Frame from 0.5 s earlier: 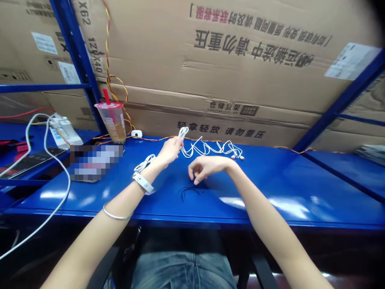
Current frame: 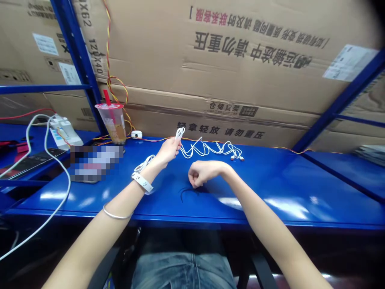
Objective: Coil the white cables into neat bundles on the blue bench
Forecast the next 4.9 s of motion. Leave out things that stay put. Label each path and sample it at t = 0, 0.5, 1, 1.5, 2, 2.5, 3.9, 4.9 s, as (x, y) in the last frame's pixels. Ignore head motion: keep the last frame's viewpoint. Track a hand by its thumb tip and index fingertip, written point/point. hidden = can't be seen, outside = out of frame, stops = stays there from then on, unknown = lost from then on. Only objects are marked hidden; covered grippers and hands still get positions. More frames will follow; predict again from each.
white cable: (179, 136) (190, 148) (187, 144) (185, 142) (190, 144) (198, 144) (189, 139) (188, 148)
black twist tie: (194, 187) (194, 145) (189, 145) (187, 143) (189, 146) hidden hidden hidden
left hand: (181, 138)/(181, 145) (194, 149)/(190, 157) (192, 143)/(189, 148) (189, 139)/(188, 147) (194, 141)/(190, 151) (198, 145)/(191, 157) (190, 141)/(185, 148) (187, 150)/(187, 151)
right hand: (198, 186)/(197, 188) (199, 140)/(198, 143) (191, 144)/(188, 146) (190, 143)/(189, 143) (188, 146)/(191, 148) (192, 148)/(190, 147) (192, 145)/(191, 150) (191, 141)/(193, 152)

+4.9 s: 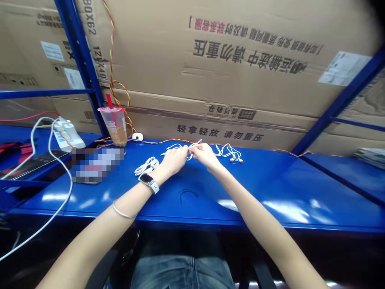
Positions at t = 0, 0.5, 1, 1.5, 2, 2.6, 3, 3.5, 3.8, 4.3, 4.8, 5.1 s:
white cable: (188, 150) (194, 151) (194, 151) (194, 153) (199, 155) (191, 137) (192, 139) (192, 142) (192, 142) (193, 140) (193, 141) (190, 145)
left hand: (187, 152)/(187, 154) (193, 153)/(192, 161) (191, 155)/(190, 158) (189, 155)/(188, 154) (190, 153)/(195, 147) (187, 140)/(187, 145) (191, 140)/(191, 148) (192, 141)/(191, 150) (192, 141)/(191, 150) (193, 140)/(190, 150) (192, 142)/(190, 152) (192, 141)/(193, 151)
right hand: (191, 144)/(193, 155) (191, 151)/(191, 151) (191, 150)/(193, 152) (191, 151)/(195, 149) (193, 149)/(196, 148) (196, 135)/(193, 136) (192, 144)/(191, 136) (192, 147)/(192, 138) stops

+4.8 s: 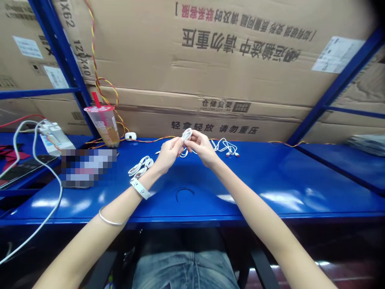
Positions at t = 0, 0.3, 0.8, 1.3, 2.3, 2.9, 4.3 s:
white cable: (185, 137) (182, 141) (164, 146) (137, 172) hidden (138, 166) (138, 166)
white cable: hidden hidden (187, 148) (187, 148) (180, 152) (179, 148) (177, 146)
black twist tie: (184, 141) (183, 141) (168, 145) hidden hidden hidden hidden
left hand: (185, 138)/(183, 149) (184, 138)/(187, 147) (173, 145)/(171, 148) (154, 171)/(148, 169) (164, 155)/(163, 156) (170, 135)/(173, 141) (177, 133)/(178, 141)
right hand: (182, 142)/(184, 137) (184, 141)/(183, 136) (192, 140)/(191, 137) (196, 148)/(190, 144) (188, 157)/(186, 158) (184, 147)/(185, 149) (177, 152)/(178, 154)

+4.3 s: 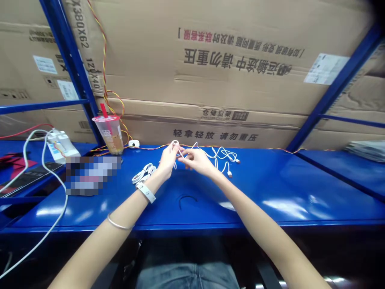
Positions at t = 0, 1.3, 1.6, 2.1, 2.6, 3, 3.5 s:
white cable: (180, 153) (192, 162) (179, 164) (182, 164) (176, 158) (175, 159) (182, 165)
left hand: (180, 141)/(180, 149) (190, 150)/(190, 154) (171, 139)/(173, 144) (189, 152)/(185, 156) (183, 146)/(180, 152) (177, 142)/(176, 149) (195, 161)/(193, 161)
right hand: (179, 159)/(181, 161) (187, 147)/(193, 150) (194, 168)/(194, 162) (189, 161)/(192, 162) (187, 159)/(185, 157) (181, 162)/(183, 165) (185, 157)/(188, 155)

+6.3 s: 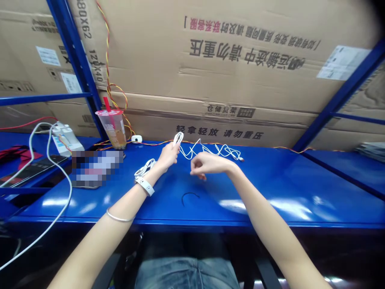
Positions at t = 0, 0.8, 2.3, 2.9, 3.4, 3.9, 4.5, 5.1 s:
white cable: (177, 142) (187, 147) (186, 141) (196, 144) (203, 156) (197, 145) (190, 137) (191, 142)
black twist tie: (192, 174) (189, 150) (188, 146) (196, 149) hidden hidden hidden hidden
left hand: (183, 144)/(180, 150) (193, 146)/(187, 156) (190, 141)/(188, 151) (198, 146)/(192, 158) (204, 162)/(194, 172) (199, 148)/(192, 158) (189, 141)/(185, 149) (191, 148)/(187, 148)
right hand: (193, 173)/(195, 175) (195, 152)/(191, 155) (189, 145)/(190, 148) (196, 148)/(190, 141) (196, 157)/(194, 156) (195, 147)/(196, 150) (191, 147)/(191, 152) (192, 148)/(195, 156)

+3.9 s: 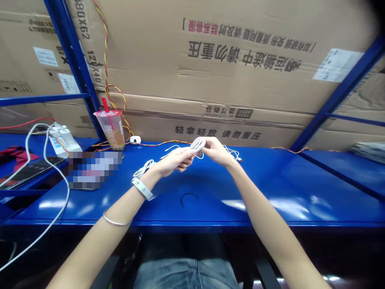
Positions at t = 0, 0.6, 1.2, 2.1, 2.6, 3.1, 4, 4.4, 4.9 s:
white cable: (196, 146) (189, 138) (190, 143) (190, 149) stops
left hand: (198, 149)/(191, 158) (188, 141)/(184, 150) (190, 148)/(186, 148) (189, 152)/(188, 149) (193, 151)/(188, 155) (192, 156)/(190, 156) (190, 153)/(187, 153) stops
right hand: (194, 147)/(195, 151) (190, 148)/(190, 153) (191, 148)/(194, 156) (192, 148)/(193, 157) (192, 148)/(192, 149) (191, 152)/(192, 153) (189, 154)/(188, 152) (190, 155)/(188, 154) (190, 150)/(190, 151)

